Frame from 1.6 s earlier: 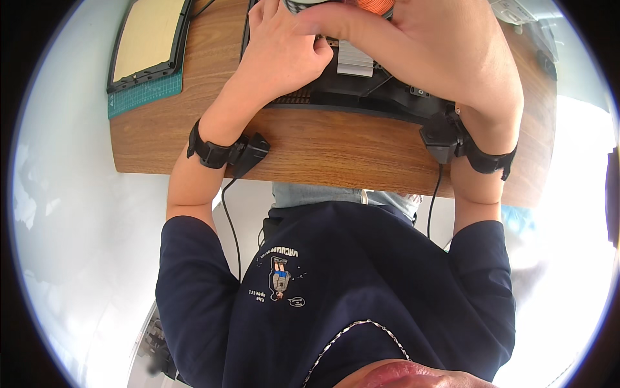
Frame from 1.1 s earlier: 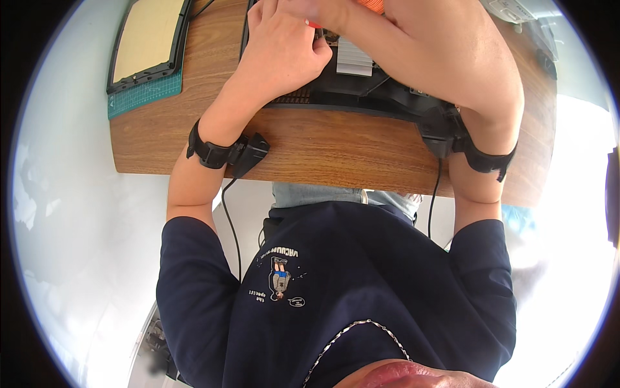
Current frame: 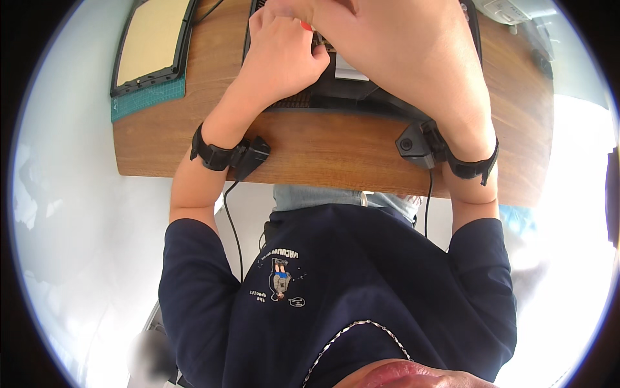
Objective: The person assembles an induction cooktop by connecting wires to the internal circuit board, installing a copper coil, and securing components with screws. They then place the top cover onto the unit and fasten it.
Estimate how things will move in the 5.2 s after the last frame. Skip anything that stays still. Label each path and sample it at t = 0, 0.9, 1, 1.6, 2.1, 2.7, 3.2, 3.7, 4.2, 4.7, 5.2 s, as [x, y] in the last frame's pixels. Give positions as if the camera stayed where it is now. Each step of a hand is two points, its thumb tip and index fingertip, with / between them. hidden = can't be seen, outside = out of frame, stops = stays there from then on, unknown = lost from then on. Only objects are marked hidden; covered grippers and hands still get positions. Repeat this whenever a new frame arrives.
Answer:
round copper induction coil: hidden outside outside outside outside outside [354, 4] [358, 14] [354, 26] [360, 15] [355, 22]
stars-and-stripes screwdriver: [306, 26] [542, 15] [533, 3] [457, 68] [446, 57] [453, 63] [456, 81] [455, 85] [454, 105] [444, 109] [456, 118]
left hand: [361, 33]/outside outside outside [313, 42]/[334, 25] [325, 67]/[330, 60] [321, 60]/[325, 18] [325, 63]/[335, 3] [325, 63]/outside [312, 66]/[318, 9] [316, 62]/outside [333, 82]/[308, 6]

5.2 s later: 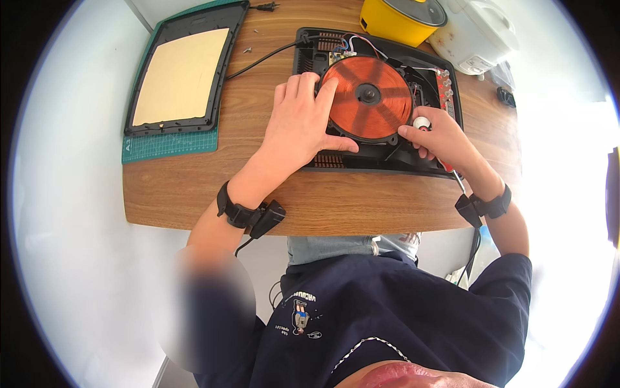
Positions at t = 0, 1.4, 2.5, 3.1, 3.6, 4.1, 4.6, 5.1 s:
stars-and-stripes screwdriver: [447, 164] [410, 127] [418, 124] [420, 156] [412, 178] [409, 178] [411, 176] [414, 176]
left hand: [351, 147]/[334, 80] [348, 139]/[335, 81] [343, 137]/[335, 82] [341, 135]/[332, 83] [344, 141]/[333, 83] [305, 86]/[316, 68] [299, 76]/[320, 65] [299, 81]/[320, 67]
right hand: [401, 130]/[413, 137] [393, 134]/[383, 107] [403, 128]/[399, 110] [413, 150]/[405, 139] [410, 168]/[403, 153] [412, 166]/[406, 153] [410, 166]/[404, 151] [414, 166]/[401, 148]

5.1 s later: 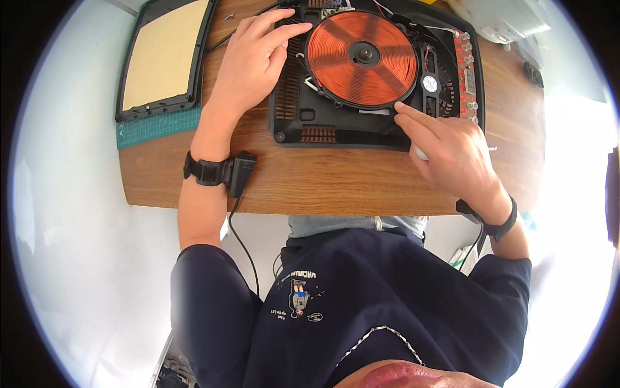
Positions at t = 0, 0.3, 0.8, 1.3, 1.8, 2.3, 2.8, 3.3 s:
stars-and-stripes screwdriver: [422, 153] [422, 155] [426, 152] [486, 154] [486, 152] [448, 146] [517, 137] [543, 120]
left hand: [284, 43]/[308, 26] [283, 43]/[306, 23] [288, 46]/[308, 26] [283, 42]/[309, 24] [285, 45]/[307, 28] [273, 30]/[280, 14] [218, 11]/[221, 11] outside
right hand: [422, 142]/[408, 120] [423, 143]/[407, 121] [425, 145]/[411, 123] [415, 141]/[410, 128] [416, 142]/[408, 125] [442, 129]/[422, 105] [535, 111]/[547, 96] unknown

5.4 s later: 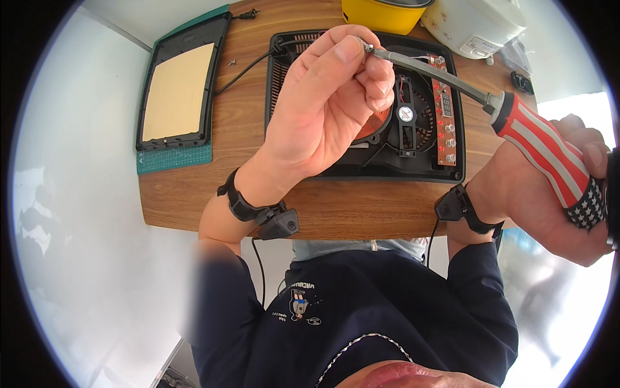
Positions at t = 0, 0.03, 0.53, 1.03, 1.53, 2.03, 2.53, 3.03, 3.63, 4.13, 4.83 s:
stars-and-stripes screwdriver: [523, 128] [523, 128] [524, 127] [515, 123] [500, 113] [503, 108] [512, 87] [524, 84] [306, 24] [288, 45] [283, 45]
small silver screw: [367, 47] [368, 47] [371, 49] [375, 46] [369, 40] [368, 37] [362, 33] [370, 43] [305, 54] [309, 67] [292, 76]
left hand: [335, 43]/[371, 42] [336, 43]/[371, 42] [340, 45]/[372, 41] [346, 43]/[373, 36] [344, 37]/[366, 36] [340, 34]/[358, 30] [329, 32]/[348, 27] [355, 47]/[353, 34] [302, 57]/[302, 48] [305, 69]/[303, 61] [298, 67]/[302, 59]
right hand: [584, 238]/[585, 183] [584, 239]/[585, 184] [584, 234]/[584, 180] [580, 233]/[580, 179] [576, 235]/[576, 180] [579, 224]/[578, 170] [587, 168]/[570, 115] [588, 135]/[561, 87] outside [263, 7]/outside [257, 16]/[279, 5]

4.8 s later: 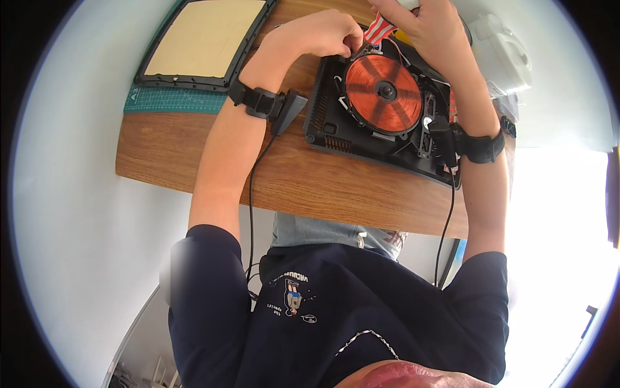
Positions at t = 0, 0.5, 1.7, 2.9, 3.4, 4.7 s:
stars-and-stripes screwdriver: [380, 29] [378, 27] [483, 53] [526, 84] [498, 83] [483, 90]
small silver screw: [282, 25] [282, 25] [282, 25] [282, 25] [406, 50] [393, 67]
left hand: [346, 53]/[350, 49] [342, 58]/[349, 51] [306, 1]/outside [288, 13]/[290, 11] [403, 45]/[402, 43] [400, 65]/[397, 68]
right hand: outside outside [538, 59]/[518, 51] [552, 106]/[540, 92] [571, 112]/[547, 98] [541, 98]/[530, 87]

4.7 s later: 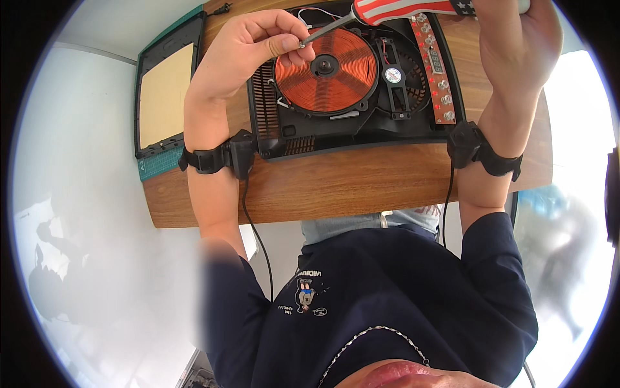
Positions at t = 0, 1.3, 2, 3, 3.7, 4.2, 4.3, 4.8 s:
stars-and-stripes screwdriver: [380, 8] [372, 81] [362, 91] [377, 85] [483, 42] [458, 45] [459, 46] [464, 49]
small silver screw: [301, 44] [363, 101] hidden hidden [367, 105] stops
left hand: [298, 40]/[303, 43] [359, 97]/[365, 89] [361, 108]/[366, 87] [359, 109]/[362, 100] [358, 107]/[366, 95] [329, 118]/[340, 92] [328, 116]/[338, 93] [326, 117]/[338, 100]
right hand: outside [348, 55]/[379, 28] [344, 63]/[371, 37] [348, 35]/[379, 24] unknown

